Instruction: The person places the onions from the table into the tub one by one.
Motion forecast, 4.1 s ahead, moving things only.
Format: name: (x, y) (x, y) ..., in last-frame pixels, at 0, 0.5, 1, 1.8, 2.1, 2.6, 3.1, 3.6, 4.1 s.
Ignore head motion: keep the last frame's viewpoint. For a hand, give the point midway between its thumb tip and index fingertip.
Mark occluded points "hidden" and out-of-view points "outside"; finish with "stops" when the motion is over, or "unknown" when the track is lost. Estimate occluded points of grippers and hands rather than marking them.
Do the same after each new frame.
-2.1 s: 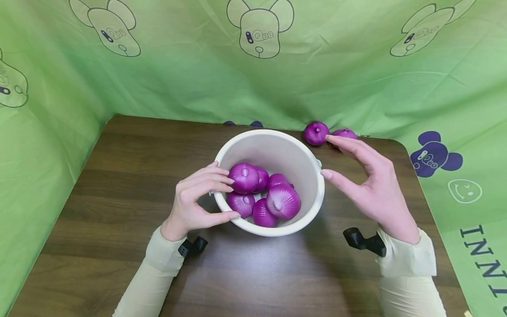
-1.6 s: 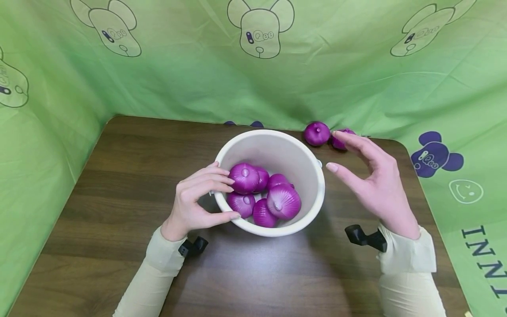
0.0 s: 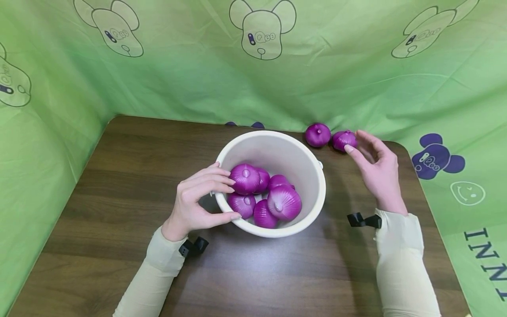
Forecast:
right hand: (365, 139) (362, 146) (364, 151) (367, 149) (370, 144) (371, 136) (366, 135) stops

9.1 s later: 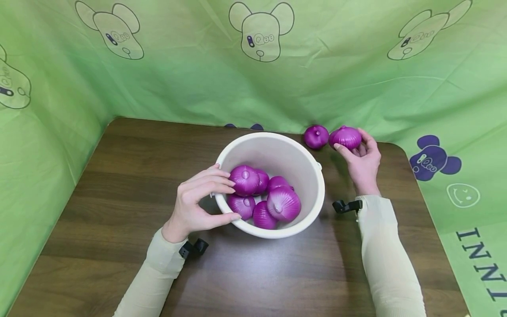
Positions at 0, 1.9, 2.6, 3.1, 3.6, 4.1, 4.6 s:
purple onion: (345, 138) (344, 127) (345, 123) (346, 120) (346, 120) (341, 123) (329, 132)
right hand: (360, 136) (360, 126) (361, 122) (363, 120) (365, 120) (360, 126) (346, 134)

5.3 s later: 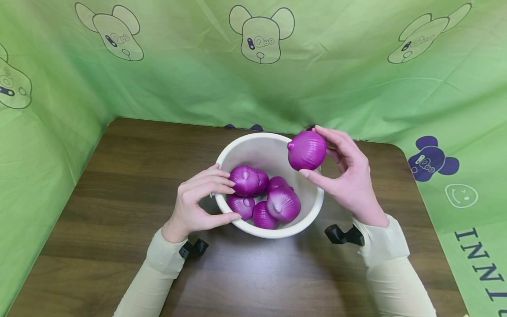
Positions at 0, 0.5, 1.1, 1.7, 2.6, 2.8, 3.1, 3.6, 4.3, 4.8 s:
purple onion: (307, 151) (299, 157) (298, 161) (269, 170) stops
right hand: (322, 151) (314, 158) (312, 161) (316, 158) (330, 151) (332, 151) (336, 151) (342, 148) (343, 143) (343, 143)

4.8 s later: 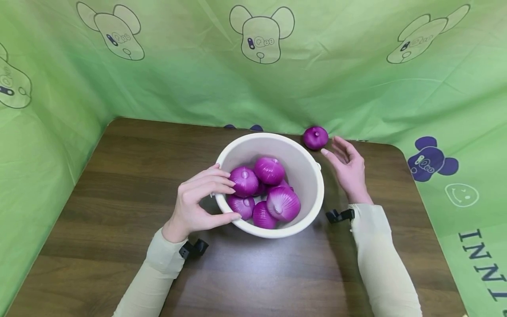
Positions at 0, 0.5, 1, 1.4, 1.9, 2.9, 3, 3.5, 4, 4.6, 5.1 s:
purple onion: (315, 138) (315, 138) (315, 138) (315, 138) (315, 138) (317, 136) (317, 136) (319, 136) (323, 131) (326, 119) (328, 114)
right hand: (343, 143) (342, 145) (343, 140) (341, 135) (336, 133) (333, 134) (333, 134) (336, 134) (340, 129) (344, 120) (346, 116)

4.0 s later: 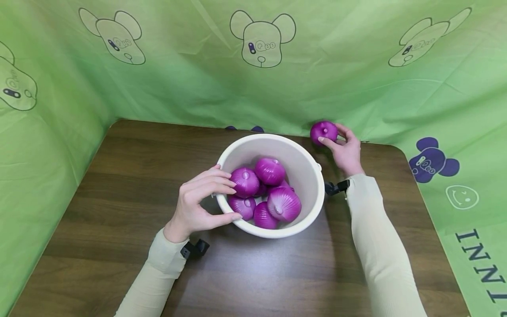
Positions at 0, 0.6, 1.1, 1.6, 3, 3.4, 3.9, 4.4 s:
purple onion: (324, 134) (327, 123) (329, 119) (329, 122) (305, 151) (294, 163) (282, 177) (252, 213)
right hand: (341, 130) (344, 122) (347, 118) (349, 122) (327, 152) (315, 163) (301, 176) (304, 174)

